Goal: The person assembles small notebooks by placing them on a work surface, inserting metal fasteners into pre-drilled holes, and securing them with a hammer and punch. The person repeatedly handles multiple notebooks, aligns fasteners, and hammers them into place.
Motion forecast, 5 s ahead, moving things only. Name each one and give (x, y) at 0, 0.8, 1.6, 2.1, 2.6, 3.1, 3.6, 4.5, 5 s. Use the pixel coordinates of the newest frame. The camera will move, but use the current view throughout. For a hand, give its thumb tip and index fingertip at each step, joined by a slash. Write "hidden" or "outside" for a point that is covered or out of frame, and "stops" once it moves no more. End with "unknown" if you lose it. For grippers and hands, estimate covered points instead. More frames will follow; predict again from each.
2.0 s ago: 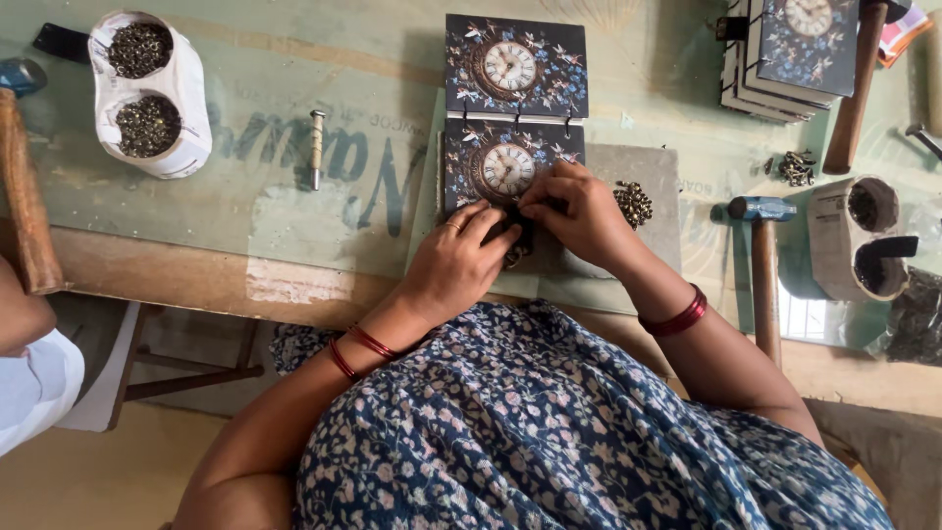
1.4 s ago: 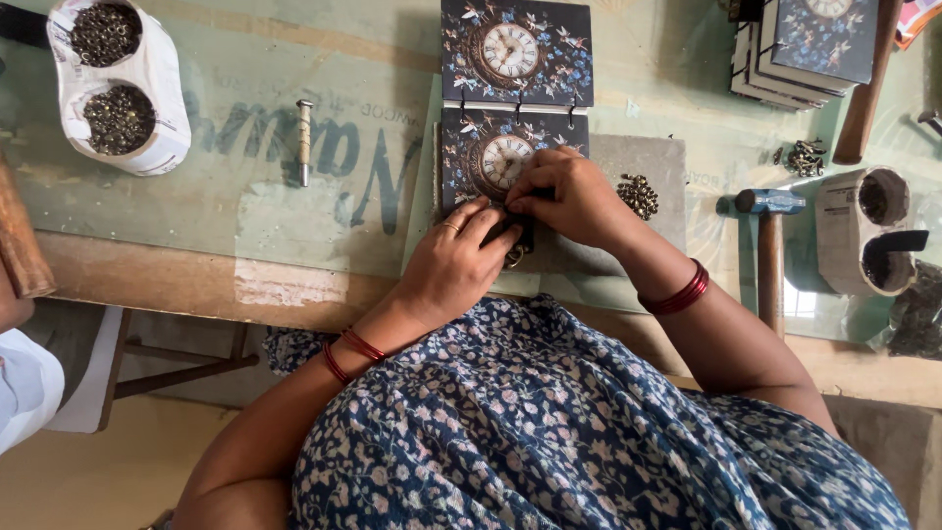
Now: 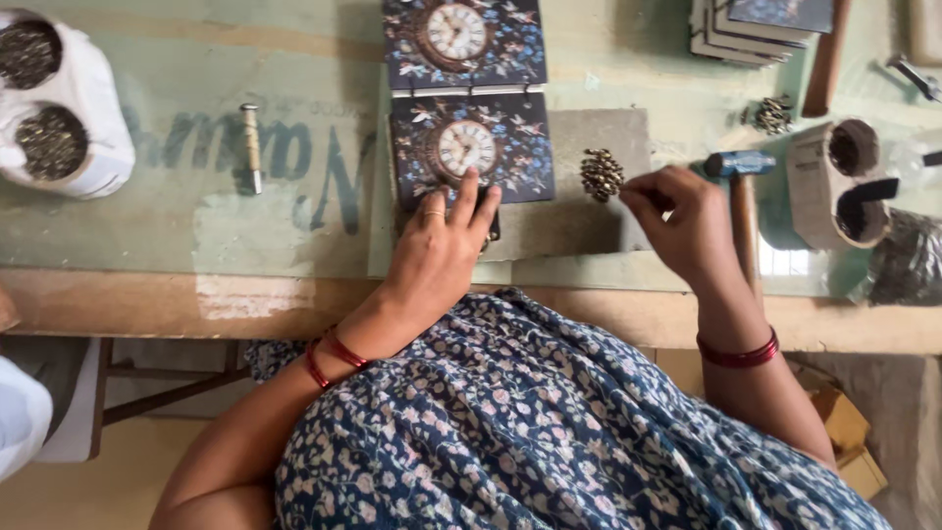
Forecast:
blue-headed hammer with wooden handle: (743, 218) (743, 218) (743, 218) (743, 218) (741, 205) (566, 218) (579, 206) (572, 216) (677, 198)
black strap with metal clasp: (492, 225) (490, 228) (493, 215) (491, 217) (484, 201) (490, 206) stops
left hand: (461, 229)/(490, 187) (477, 232)/(488, 193) (479, 244)/(488, 214) (481, 240)/(489, 212) (479, 239)/(479, 220) (479, 239)/(486, 220) (479, 245)/(484, 225) (480, 241)/(485, 218) (492, 247)/(489, 206)
right hand: (622, 195)/(622, 185) (603, 202)/(606, 193) (508, 193)/(502, 182) (504, 191)/(509, 169) (728, 235)/(761, 202) (574, 249)/(569, 198) (564, 234)/(555, 181) (566, 246)/(559, 192) (667, 237)/(692, 195)

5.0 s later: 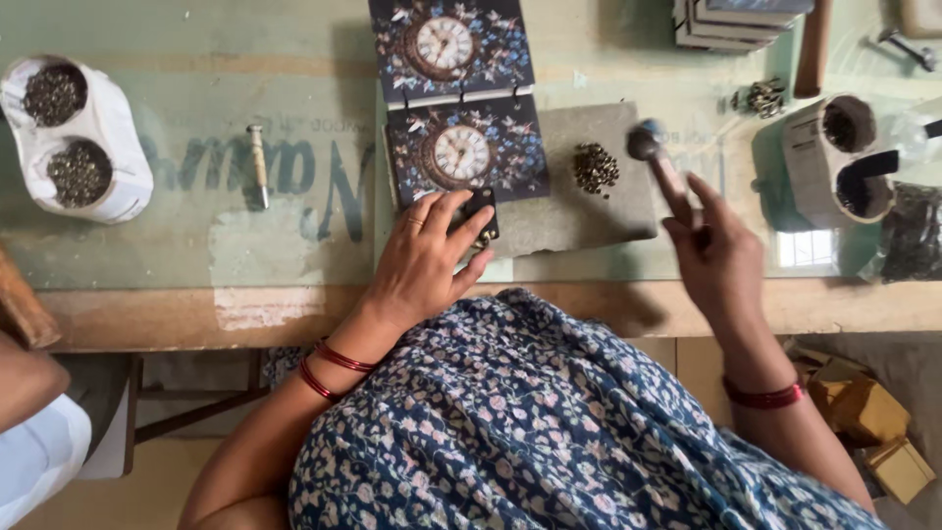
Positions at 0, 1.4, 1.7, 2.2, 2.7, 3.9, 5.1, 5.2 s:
dark floral notebook with clock cover: (461, 97) (449, 172) (476, 134) outside outside outside stops
dark floral notebook with clock cover: hidden outside outside outside outside outside (375, 10) (393, 28)
blue-headed hammer with wooden handle: (673, 188) (732, 211) stops
black strap with metal clasp: (483, 213) (511, 121) (551, 59) outside outside outside stops
black strap with metal clasp: hidden hidden hidden hidden hidden hidden (406, 38) (420, 75)
left hand: (488, 253)/(482, 212) (426, 207)/(424, 169) (407, 195)/(406, 150) (369, 194)/(371, 180) (400, 209)/(404, 198) outside (394, 59)/(408, 55) (391, 61)/(407, 52)
right hand: (666, 228)/(689, 184) (549, 239)/(573, 196) (566, 201)/(571, 139) (737, 85)/(734, 55) (734, 10)/outside (799, 142)/(846, 67) outside (462, 47)/(456, 41)

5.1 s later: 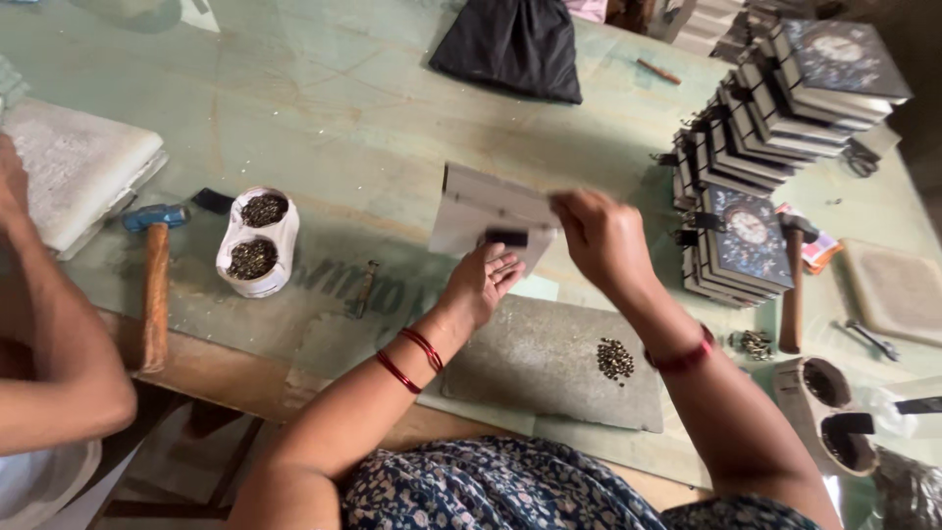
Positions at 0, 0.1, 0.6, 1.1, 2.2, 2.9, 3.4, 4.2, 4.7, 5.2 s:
dark floral notebook with clock cover: (493, 218) (502, 230) (544, 279) (571, 270) (548, 260) (538, 259) (542, 254) (549, 251) (578, 251) (578, 248)
black strap with metal clasp: (505, 237) (508, 261) (440, 316) (433, 324) stops
left hand: (493, 248)/(501, 247) (490, 248)/(502, 245) (447, 312)/(441, 271) (533, 336)/(561, 326) (544, 254)/(545, 243) (541, 248)/(545, 239) (543, 248)/(544, 238) (561, 264)/(566, 254) (578, 270)/(582, 257) (576, 269)/(577, 257)
right hand: (557, 212)/(555, 208) (561, 252)/(557, 248) (588, 338)/(582, 321) (729, 353)/(729, 345) (579, 284)/(580, 277) (554, 258)/(554, 250) (558, 256)/(564, 253) (653, 313)/(663, 307) (694, 385)/(694, 372) (696, 367)/(688, 351)

